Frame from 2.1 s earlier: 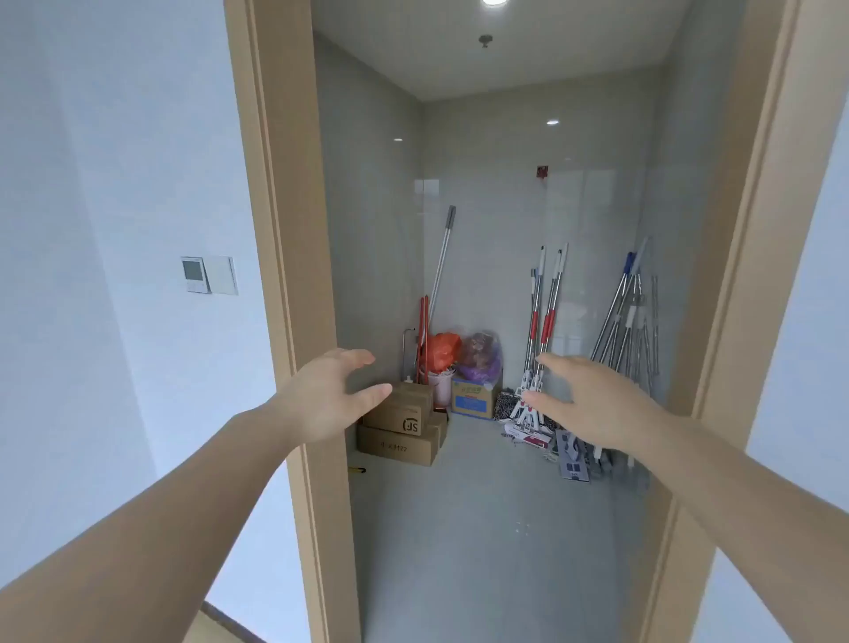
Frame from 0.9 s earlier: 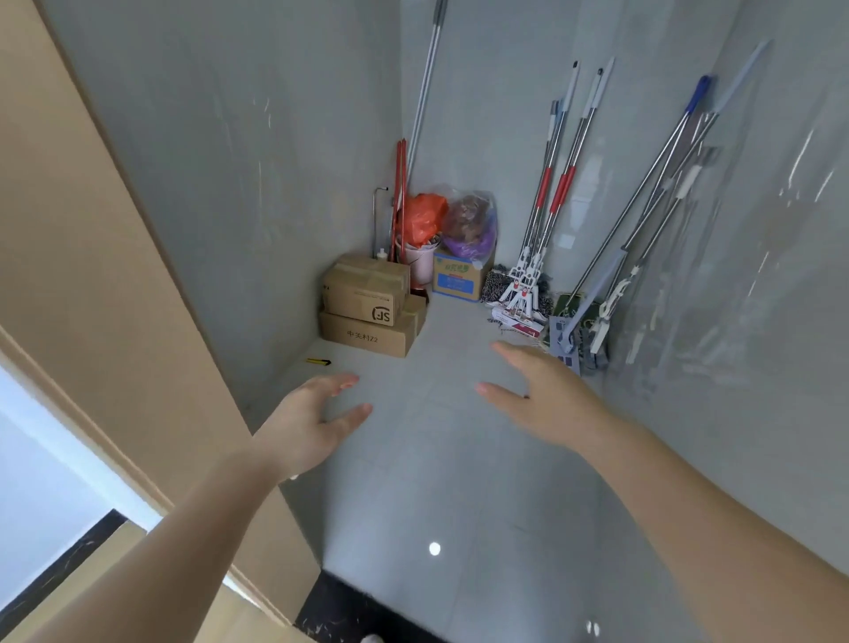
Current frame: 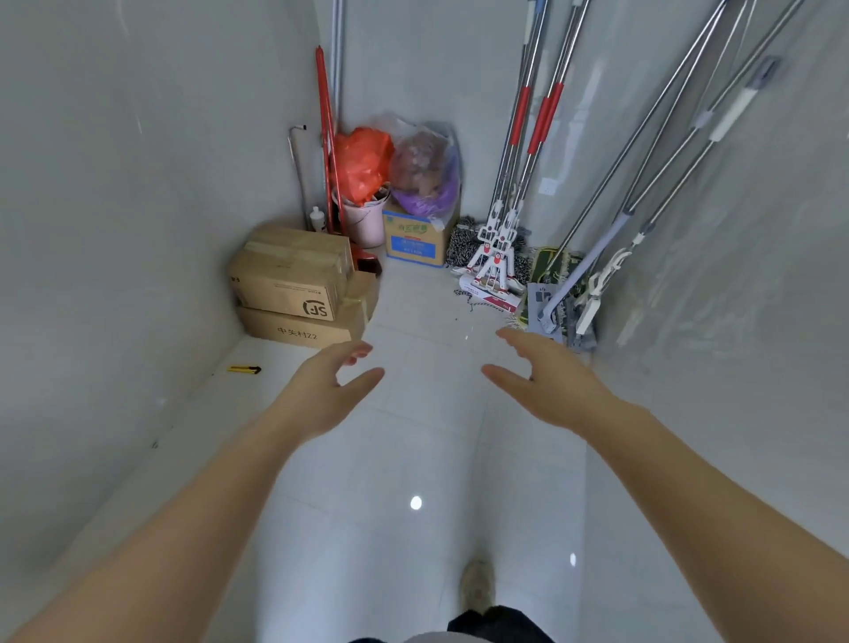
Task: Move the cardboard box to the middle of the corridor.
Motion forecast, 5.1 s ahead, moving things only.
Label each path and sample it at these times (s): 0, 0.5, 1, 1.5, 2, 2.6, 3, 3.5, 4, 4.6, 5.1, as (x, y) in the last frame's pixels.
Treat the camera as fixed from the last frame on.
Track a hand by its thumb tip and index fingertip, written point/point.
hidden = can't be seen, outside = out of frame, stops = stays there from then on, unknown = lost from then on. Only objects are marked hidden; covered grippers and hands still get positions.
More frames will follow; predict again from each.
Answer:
taped brown cardboard box: (292, 270) (292, 270) (292, 270) (292, 270) (292, 270) (292, 270) (306, 274) (316, 280) (324, 283) (319, 285) (335, 330)
left hand: (378, 369)/(373, 348) (403, 261)/(395, 253) (376, 181)/(371, 181) (371, 147)/(361, 154) (320, 164)/(311, 170) (292, 217)/(286, 224) (298, 254)/(283, 264) (307, 263)/(289, 272) (329, 283)/(329, 303) (340, 291)/(341, 295) (374, 336)/(375, 345)
right hand: (484, 364)/(496, 323) (456, 219)/(456, 200) (434, 158)/(434, 151) (406, 117)/(403, 118) (331, 123)/(319, 125) (284, 196)/(272, 198) (270, 249)/(251, 246) (277, 255)/(259, 245) (289, 258)/(279, 248) (288, 259)/(276, 250) (298, 306)/(278, 296)

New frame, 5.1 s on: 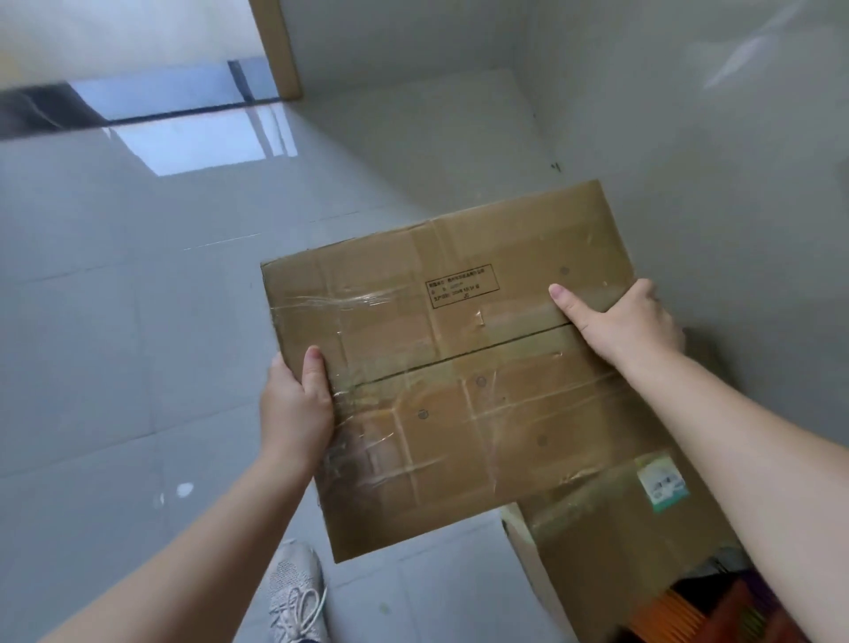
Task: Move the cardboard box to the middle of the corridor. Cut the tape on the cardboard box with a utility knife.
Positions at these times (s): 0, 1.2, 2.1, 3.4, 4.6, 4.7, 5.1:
taped brown cardboard box: (464, 358) (220, 318) (223, 326) hidden (221, 313) stops
yellow utility knife: hidden hidden hidden (576, 291) (364, 227) (350, 233) (330, 238)
left hand: (308, 346)/(306, 345) (73, 321)/(72, 352) (212, 259)/(200, 246) (490, 271)/(484, 259) (353, 212)/(367, 224) (340, 218)/(354, 224) (324, 224)/(333, 228)
right hand: (555, 282)/(633, 293) (268, 264)/(328, 243) (291, 277)/(324, 254) (565, 293)/(580, 296) (362, 249)/(353, 251) (351, 251)/(343, 257) (325, 249)/(319, 251)

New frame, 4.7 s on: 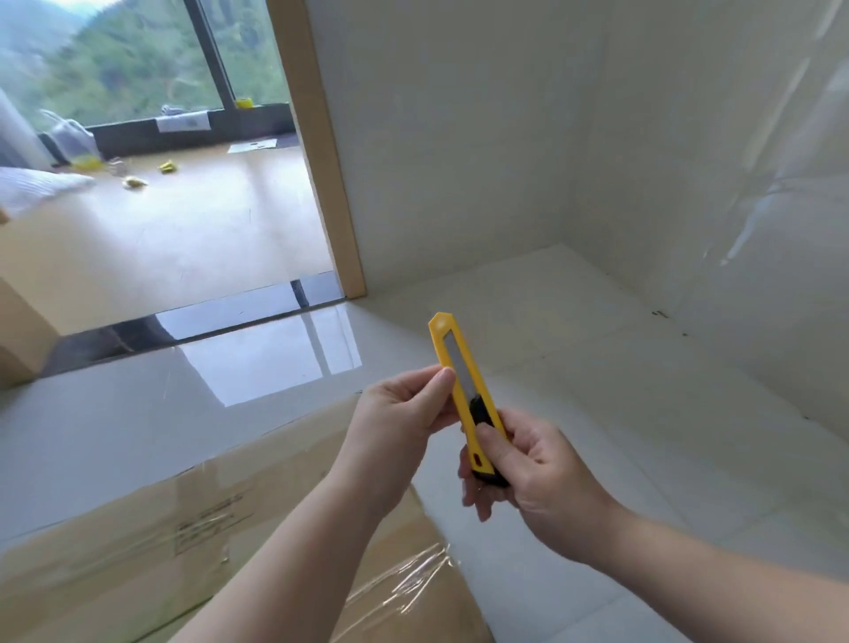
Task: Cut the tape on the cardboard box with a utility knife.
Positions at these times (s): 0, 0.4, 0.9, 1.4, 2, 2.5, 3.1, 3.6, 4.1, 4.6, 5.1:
taped brown cardboard box: (245, 563) (245, 563) (245, 563) (245, 563) (245, 563) (245, 563) (245, 563) (245, 563) (245, 563) (245, 563) (234, 606)
yellow utility knife: (468, 398) (435, 411) (484, 436) (448, 486) (447, 486) (467, 497) (482, 506) (507, 540) (569, 612) (599, 620) (494, 588)
left hand: (451, 373)/(472, 383) (429, 382)/(438, 393) (414, 454)/(415, 434) (374, 446)/(361, 411) (342, 458)/(317, 418) (350, 473)/(321, 427) (349, 472)/(322, 426) (350, 472)/(321, 426) (350, 473)/(320, 427) (350, 472)/(319, 426) (264, 477)/(229, 441)
right hand: (477, 427)/(460, 444) (430, 429)/(417, 437) (472, 425)/(461, 414) (429, 462)/(418, 445) (420, 463)/(406, 457) (435, 478)/(418, 473) (451, 492)/(432, 484) (474, 530)/(449, 526) (529, 603)/(494, 592) (563, 610)/(532, 615) (488, 603)/(494, 585)

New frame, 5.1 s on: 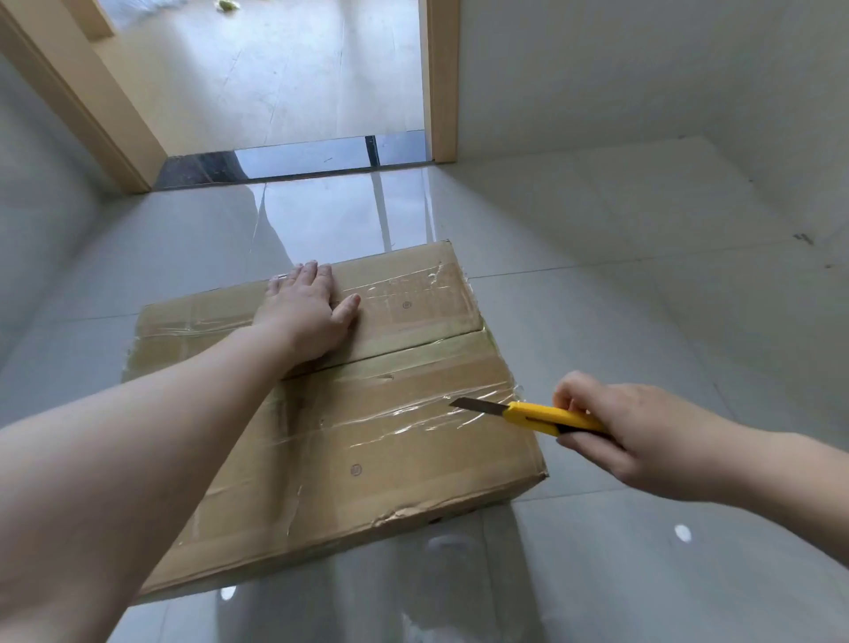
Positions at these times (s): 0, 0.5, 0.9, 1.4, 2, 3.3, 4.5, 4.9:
taped brown cardboard box: (318, 391) (313, 388) (317, 360) (340, 330) (360, 336) (427, 269) stops
yellow utility knife: (564, 422) (507, 433) (516, 383) (471, 288) (475, 377) (605, 378) (560, 388) (551, 394)
left hand: (353, 295)/(322, 259) (297, 293)/(269, 278) (272, 288)/(235, 268) (284, 299)/(226, 280) (303, 302)/(253, 279) (434, 352)/(408, 355) (431, 339)/(441, 297) (434, 340)/(443, 294)
right hand: (554, 432)/(564, 419) (520, 489)/(512, 431) (478, 377)/(512, 383) (438, 285)/(469, 289) (429, 385)/(466, 382) (601, 342)/(599, 360) (543, 345)/(534, 370) (531, 354)/(522, 374)

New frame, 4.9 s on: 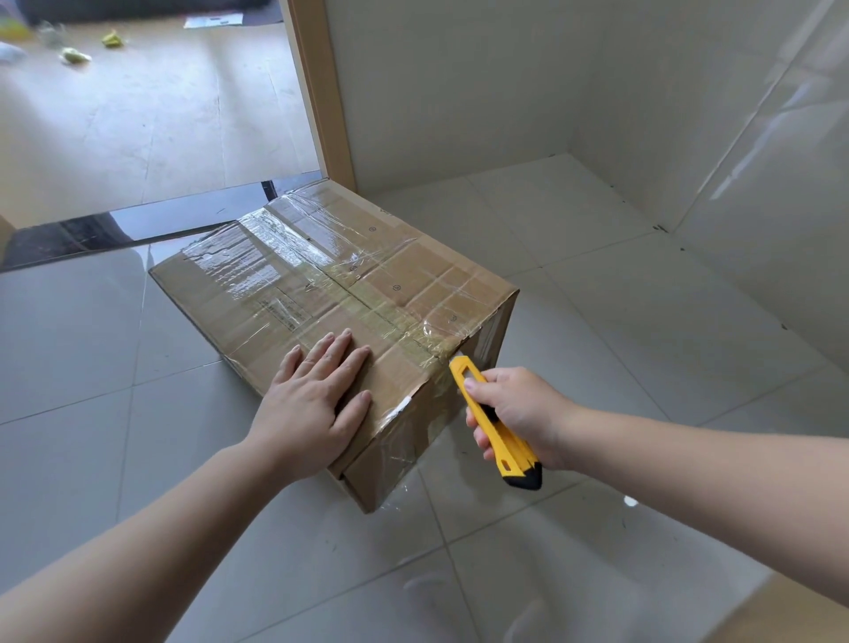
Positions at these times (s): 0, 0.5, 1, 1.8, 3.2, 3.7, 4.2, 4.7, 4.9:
taped brown cardboard box: (348, 318) (348, 318) (348, 318) (345, 319) (377, 359) (399, 389) (401, 386) stops
yellow utility knife: (492, 418) (470, 491) (427, 537) (511, 373) (384, 272) (342, 312) (295, 298) (287, 305) (275, 307)
left hand: (366, 389)/(367, 337) (366, 391)/(367, 339) (353, 374)/(361, 336) (396, 394)/(374, 403) (231, 286)/(213, 295) (220, 333)/(211, 323) (228, 304)/(236, 314) stops
right hand: (465, 381)/(461, 404) (427, 447)/(436, 474) (384, 494)/(395, 521) (482, 339)/(487, 361) (364, 269)/(361, 271) (337, 319)/(327, 316) (313, 302)/(303, 310) (301, 308)/(295, 317) (288, 311)/(283, 319)

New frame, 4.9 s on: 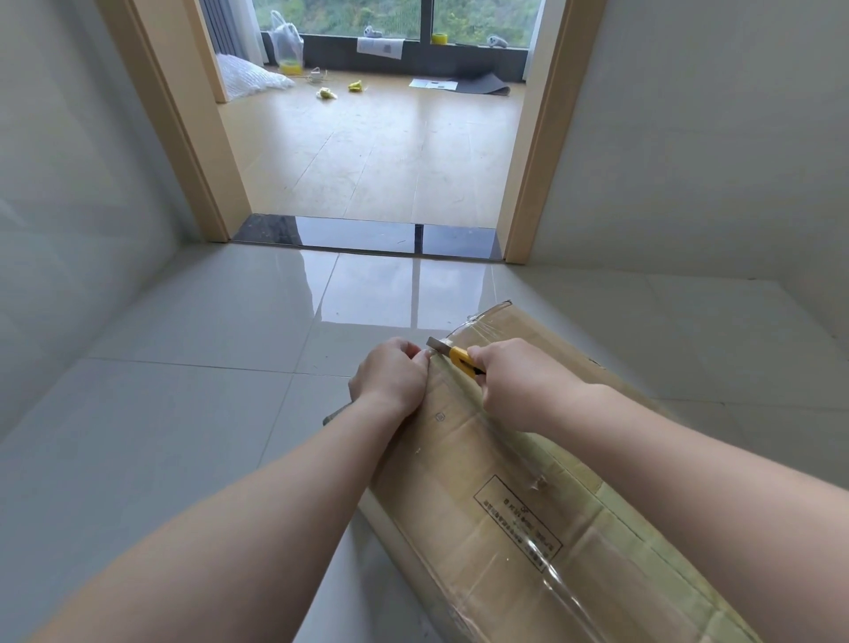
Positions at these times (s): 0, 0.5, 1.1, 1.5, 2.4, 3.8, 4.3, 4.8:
yellow utility knife: (478, 369) (495, 373) (493, 378) (477, 366) (507, 402) (560, 456) (577, 468) (598, 489)
left hand: (424, 345)/(422, 353) (425, 343)/(420, 353) (421, 343)/(421, 349) (424, 341)/(423, 348) (424, 344)/(423, 356) (469, 398)/(485, 407) (476, 403)/(495, 413) (495, 426)/(509, 438)
right hand: (489, 377)/(479, 383) (514, 381)/(493, 385) (500, 386)/(488, 369) (491, 376)/(472, 351) (524, 405)/(490, 361) (563, 457)/(541, 411) (598, 474)/(558, 421) (621, 498)/(575, 442)

